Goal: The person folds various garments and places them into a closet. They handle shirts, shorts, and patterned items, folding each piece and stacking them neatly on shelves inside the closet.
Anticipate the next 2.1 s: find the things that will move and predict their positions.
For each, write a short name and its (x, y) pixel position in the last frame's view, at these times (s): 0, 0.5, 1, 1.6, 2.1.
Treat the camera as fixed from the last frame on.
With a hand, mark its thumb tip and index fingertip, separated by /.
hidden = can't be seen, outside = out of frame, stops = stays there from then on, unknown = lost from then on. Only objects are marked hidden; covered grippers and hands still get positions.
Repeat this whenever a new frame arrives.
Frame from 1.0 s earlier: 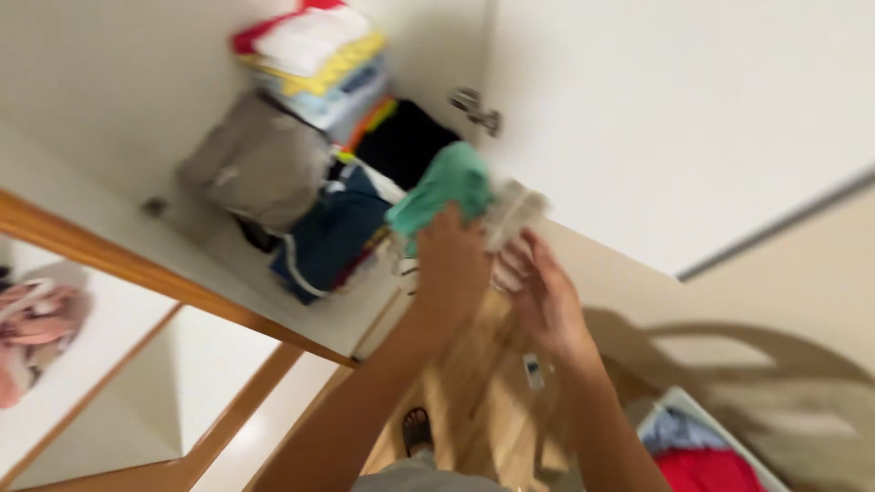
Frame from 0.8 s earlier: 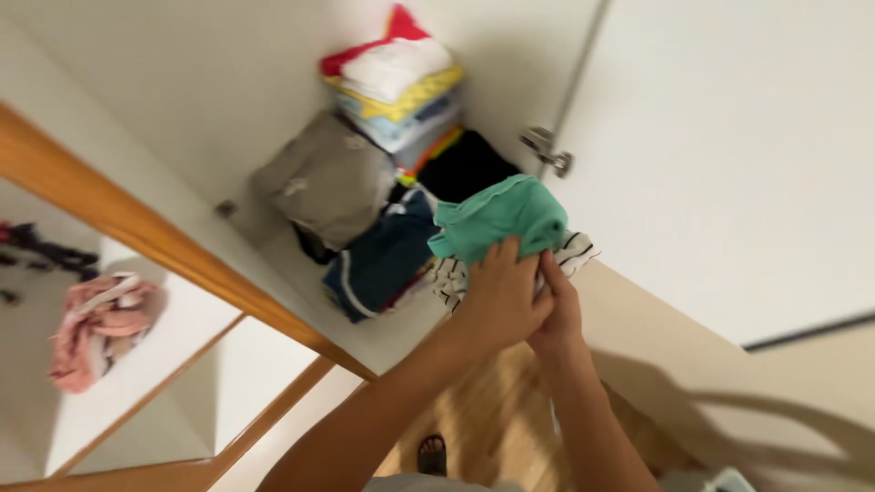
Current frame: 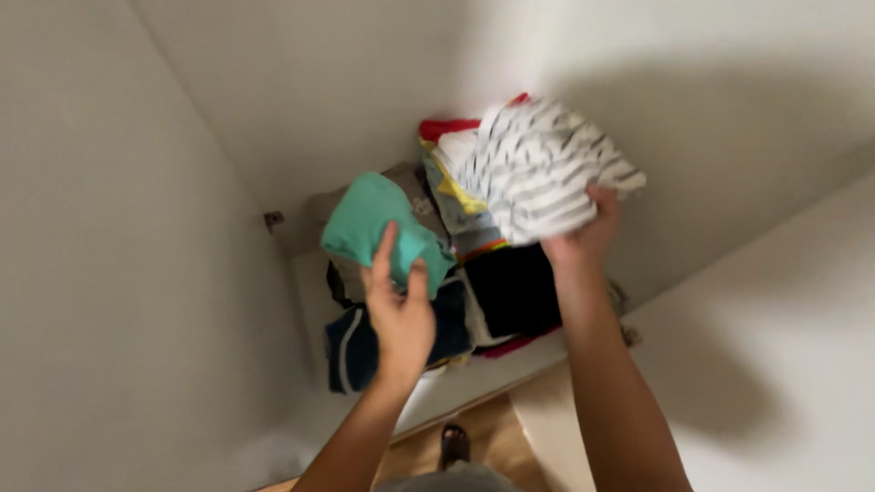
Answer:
folded mint green garment: (383, 230) (375, 206) (429, 114) (516, 65) (532, 85)
white shirt with black stripes: (544, 168) (502, 132) (504, 131) (518, 153) (528, 157)
left hand: (419, 265)/(390, 224) (413, 222)/(389, 191) (431, 128)/(438, 101) (509, 76)/(535, 57) (499, 102)/(507, 67)
right hand: (587, 190)/(567, 150) (527, 126)/(521, 130) (521, 132)/(524, 107) (502, 123)/(495, 125) (571, 82)/(586, 52)

